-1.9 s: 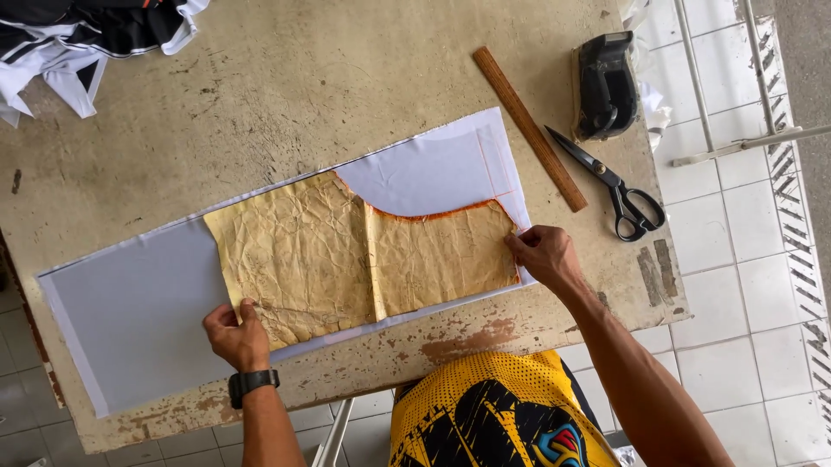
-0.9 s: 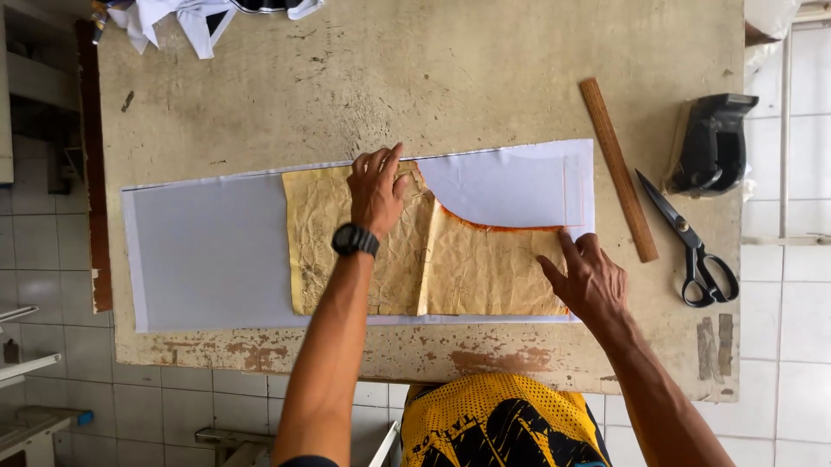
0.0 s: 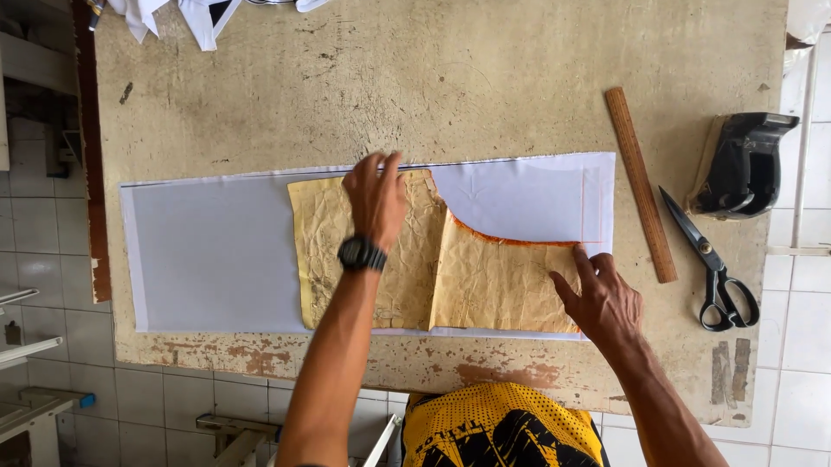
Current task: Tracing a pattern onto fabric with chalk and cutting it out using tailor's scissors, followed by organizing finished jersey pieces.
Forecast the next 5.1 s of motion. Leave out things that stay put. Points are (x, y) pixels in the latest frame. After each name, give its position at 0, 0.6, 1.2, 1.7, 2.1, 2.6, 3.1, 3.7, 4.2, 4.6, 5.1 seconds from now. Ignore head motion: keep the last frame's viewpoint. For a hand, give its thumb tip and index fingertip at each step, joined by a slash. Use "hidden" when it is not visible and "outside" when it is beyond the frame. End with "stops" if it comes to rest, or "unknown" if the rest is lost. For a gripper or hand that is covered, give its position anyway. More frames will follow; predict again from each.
brown paper pattern: (426, 259) (436, 254) (430, 254) (408, 256) (411, 256) (422, 255) (421, 253) stops
red tailor's chalk: hidden hidden hidden hidden hidden hidden hidden (518, 217) (440, 182) (440, 187) (443, 189)
left hand: (399, 176)/(398, 155) (309, 256)/(303, 260) (368, 229)/(342, 206) (478, 259)/(444, 212) (478, 259)/(442, 212) (459, 232)/(437, 197) (468, 244)/(433, 191) (469, 244)/(430, 183) stops
right hand: (553, 277)/(575, 249) (554, 279)/(576, 246) (554, 277)/(575, 249) (554, 275)/(580, 243) (548, 277)/(575, 249) (549, 279)/(575, 250) (549, 281)/(577, 250) (506, 235)/(509, 203) (439, 182)/(435, 165) (435, 186)/(437, 173) (452, 198)/(455, 188)

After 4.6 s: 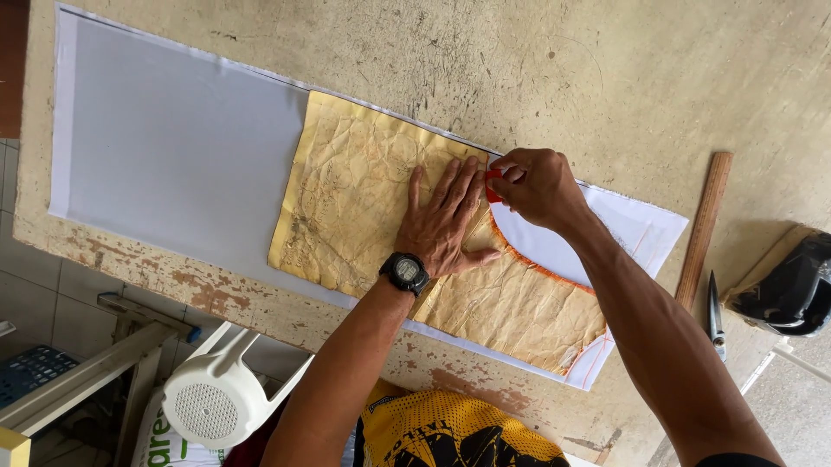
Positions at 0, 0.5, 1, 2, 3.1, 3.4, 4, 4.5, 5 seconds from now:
brown paper pattern: (428, 230) (428, 230) (428, 230) (428, 230) (386, 241) (385, 221) (360, 214) (444, 30) outside
red tailor's chalk: (493, 185) (500, 193) (496, 202) (533, 267) (560, 371) (526, 281) (489, 224) (535, 226) (646, 228)
left hand: (497, 252)/(484, 173) (498, 252)/(484, 173) (495, 250)/(485, 173) (501, 256)/(488, 177) (390, 249)/(378, 253) (394, 245)/(380, 246) (309, 191)/(301, 189) outside (442, 144)/(447, 133)
right hand: (491, 184)/(495, 167) (506, 207)/(513, 197) (489, 210)/(493, 195) (547, 274)/(536, 270) (566, 377)/(567, 373) (531, 284)/(534, 280) (511, 234)/(500, 219) (541, 232)/(541, 227) (632, 227)/(630, 224)

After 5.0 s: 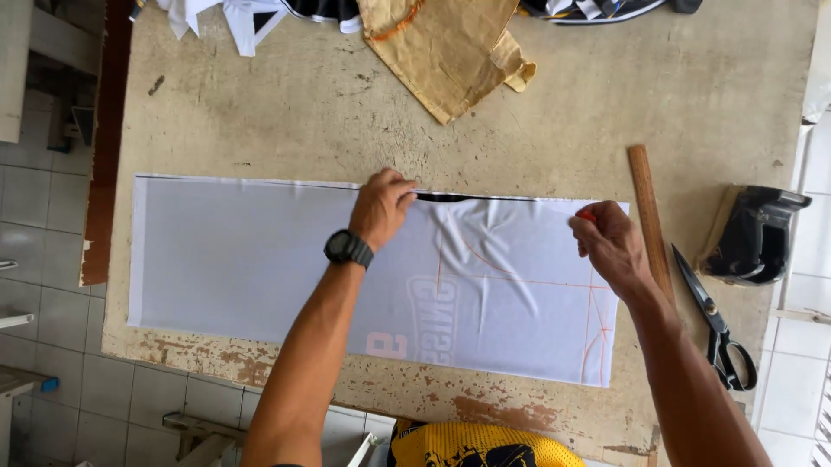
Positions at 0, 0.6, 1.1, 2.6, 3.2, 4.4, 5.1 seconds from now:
red tailor's chalk: (587, 217) (587, 217) (567, 224) (444, 175) (461, 161) (605, 280) (515, 268)
left hand: (412, 196)/(415, 188) (406, 208)/(416, 190) (409, 224)/(412, 200) (466, 260)/(466, 237) (460, 264)/(462, 236) (481, 275)/(488, 256) (505, 298)/(509, 279)
right hand: (574, 218)/(576, 217) (580, 212)/(584, 209) (554, 232)/(552, 209) (445, 172)/(447, 162) (461, 156)/(459, 140) (616, 292)/(604, 282) (534, 276)/(520, 272)

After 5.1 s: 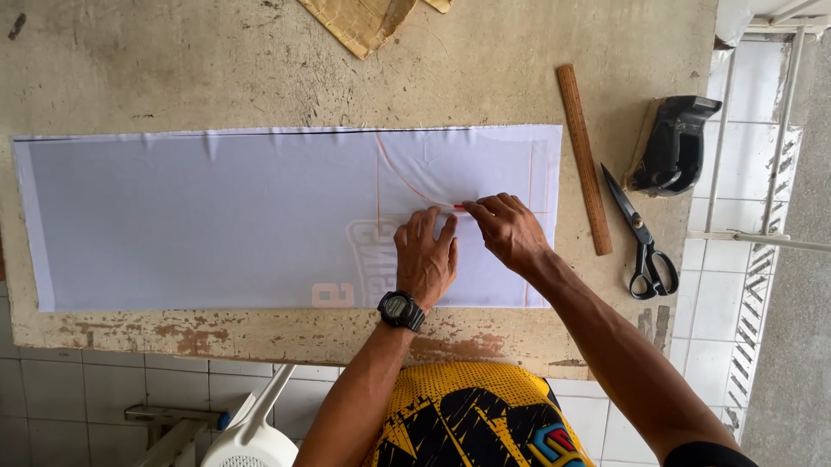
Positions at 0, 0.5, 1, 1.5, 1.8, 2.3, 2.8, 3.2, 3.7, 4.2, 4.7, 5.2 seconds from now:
red tailor's chalk: (460, 206) (493, 210) (589, 242) (588, 296) stops
black tailor's scissors: (641, 233) (641, 233) (641, 233) (641, 233) (637, 231) (611, 357) (504, 375) (508, 353) (509, 322) (507, 371) (500, 368) (499, 362)
left hand: (452, 238)/(454, 218) (453, 239)/(456, 218) (468, 290)/(472, 274) (504, 356)/(509, 342) (485, 336)/(491, 306) (481, 328)/(495, 307) (505, 407)/(521, 401) (525, 397)/(546, 391) (572, 395)/(594, 380) (573, 378)/(610, 323) (580, 371)/(612, 326) (575, 367)/(606, 322)
right hand: (479, 212)/(465, 209) (512, 217)/(497, 215) (600, 253)/(596, 249) (648, 291)/(651, 273) (642, 291)/(658, 261) (605, 420)/(624, 385) (493, 416)/(505, 406) (497, 392)/(508, 388) (492, 392)/(509, 397) (497, 390)/(512, 388) (490, 374)/(505, 373) (489, 377)/(504, 377)

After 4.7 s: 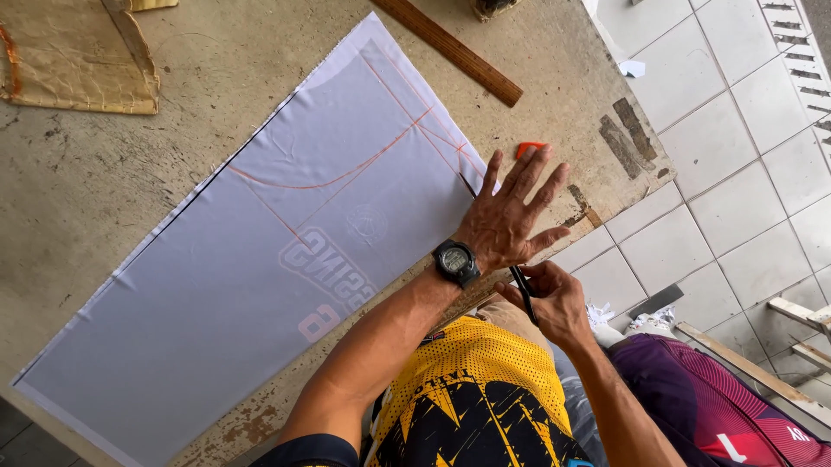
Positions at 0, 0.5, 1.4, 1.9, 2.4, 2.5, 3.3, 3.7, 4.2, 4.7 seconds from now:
black tailor's scissors: (515, 272) (512, 268) (497, 266) (488, 238) (475, 240) (474, 237) (464, 226) (460, 221) (487, 193) (589, 264)
small white fabric offcut: hidden hidden hidden hidden hidden hidden (482, 184) (482, 184) (482, 184) (494, 127)
left hand: (571, 232)/(569, 167) (566, 230)/(563, 167) (556, 235)/(561, 172) (613, 352)/(635, 320) (557, 349)/(592, 337) (556, 343)/(597, 336) (557, 350)/(594, 330) (548, 339)/(577, 326) (513, 324)/(512, 326) (492, 134)/(489, 129)
right hand: (498, 291)/(518, 276) (500, 293)/(520, 281) (475, 284)/(497, 277) (490, 283)/(502, 282) (465, 288)/(480, 279) (458, 282)/(476, 277) (440, 254)/(467, 259) (433, 245)/(461, 253) (456, 252)/(480, 240) (567, 332)/(592, 300)

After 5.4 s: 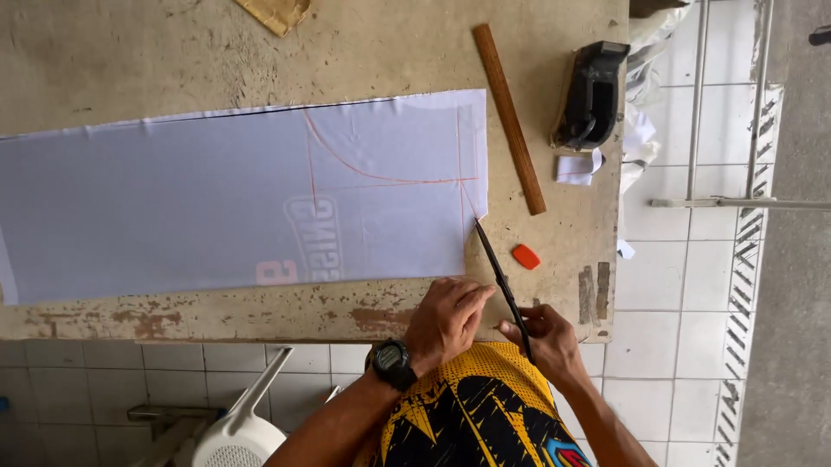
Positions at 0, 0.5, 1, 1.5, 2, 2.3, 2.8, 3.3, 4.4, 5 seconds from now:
black tailor's scissors: (503, 283) (484, 230) (505, 281) (506, 276) (501, 262) (499, 253) (538, 240) (542, 259) (529, 177) (514, 176)
left hand: (482, 305)/(492, 288) (549, 264)/(555, 233) (562, 240)/(560, 177) (561, 236)/(553, 171) (557, 223)/(547, 157) (557, 212)/(547, 145) (518, 177)/(533, 168) (619, 170)/(607, 61) (496, 261)/(463, 216) (496, 260)/(465, 216)
right hand: (503, 329)/(516, 316) (498, 308)/(516, 304) (487, 303)/(511, 296) (489, 291)/(511, 287) (484, 277)/(506, 274) (483, 267)/(503, 265) (556, 280)/(570, 264) (548, 292)/(566, 281) (576, 193)/(566, 180) (560, 194)/(557, 177)

